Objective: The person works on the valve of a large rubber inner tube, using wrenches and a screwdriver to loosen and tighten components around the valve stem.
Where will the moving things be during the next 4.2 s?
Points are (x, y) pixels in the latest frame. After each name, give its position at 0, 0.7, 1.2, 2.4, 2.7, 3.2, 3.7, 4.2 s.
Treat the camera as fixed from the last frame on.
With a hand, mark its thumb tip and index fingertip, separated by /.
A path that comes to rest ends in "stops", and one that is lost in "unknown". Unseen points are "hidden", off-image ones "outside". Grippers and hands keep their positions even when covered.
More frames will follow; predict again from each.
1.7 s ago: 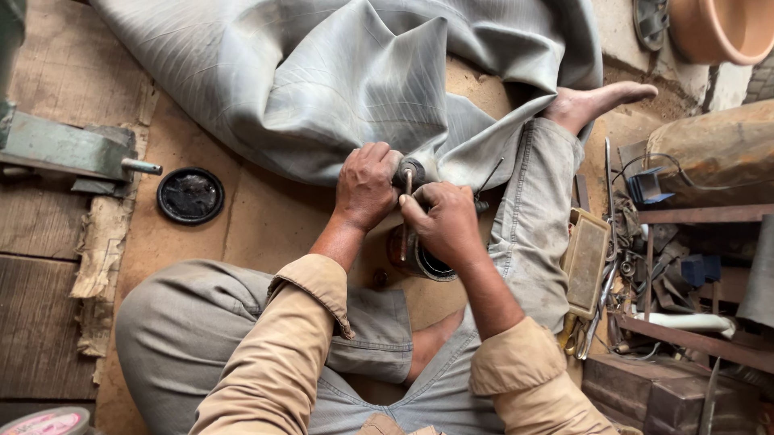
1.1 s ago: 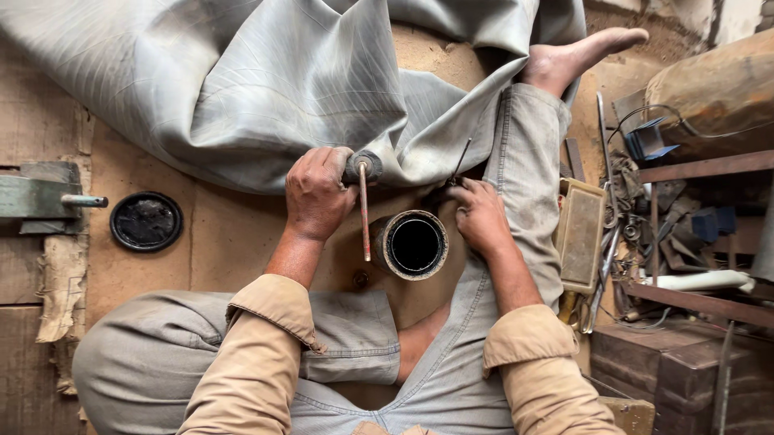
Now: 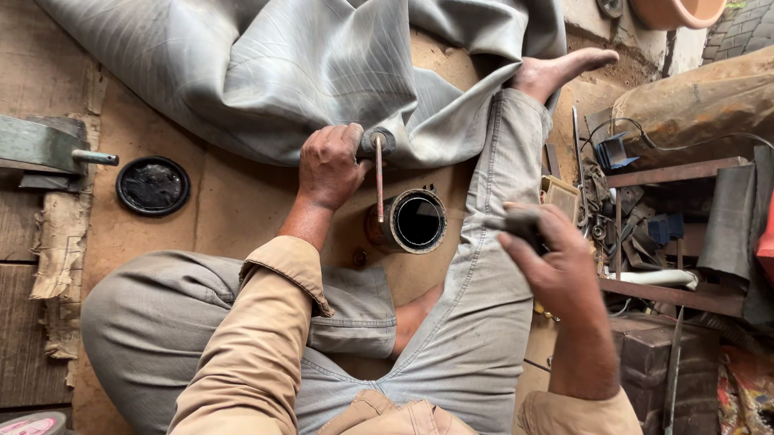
thin metal tool with dark handle: (514, 222) (452, 217) (516, 228) (525, 233) (539, 229) (543, 227) (552, 226) (520, 229)
right hand: (503, 236)/(507, 216) (446, 229)/(452, 210) (524, 238)/(532, 220) (531, 241)/(540, 226) (552, 238)/(560, 221) (556, 236)/(565, 217) (570, 232)/(576, 214) (529, 232)/(540, 218)

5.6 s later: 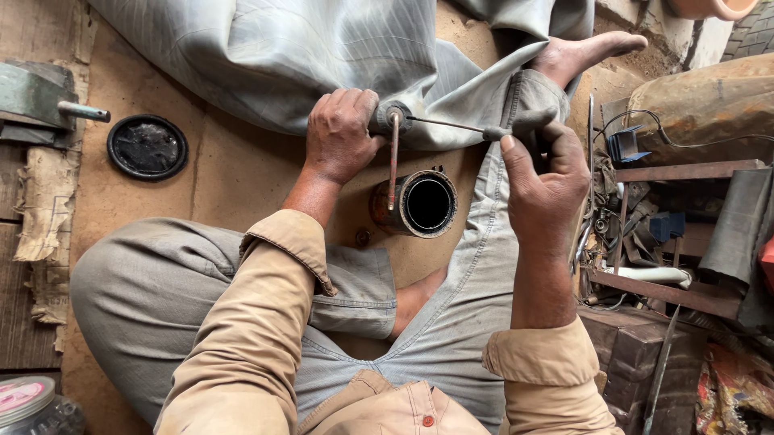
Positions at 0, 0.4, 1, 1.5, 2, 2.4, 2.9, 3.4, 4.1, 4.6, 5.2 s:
thin metal tool with dark handle: (498, 133) (485, 129) (485, 123) (478, 120) (479, 122) (481, 122) (483, 127) (484, 129) (476, 122) (449, 105) (466, 98)
right hand: (509, 140)/(527, 125) (493, 135)/(511, 120) (491, 129)/(510, 115) (486, 125)/(504, 109) (485, 126)/(504, 110) (489, 127)/(508, 112) (489, 129)/(506, 115) (491, 134)/(510, 122) (482, 126)/(499, 110) (449, 110)/(465, 82) (475, 95)/(488, 79)

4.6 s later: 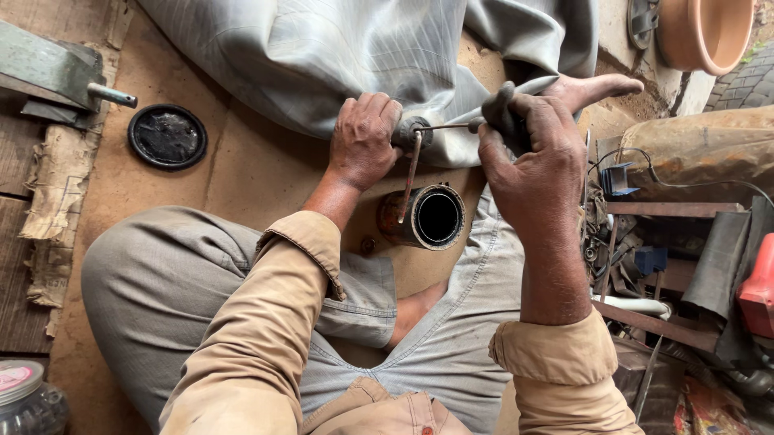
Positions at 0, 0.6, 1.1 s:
thin metal tool with dark handle: (486, 123) (499, 118) (507, 142)
right hand: (486, 128)/(504, 104) (508, 116)/(522, 102) (522, 139)/(522, 136)

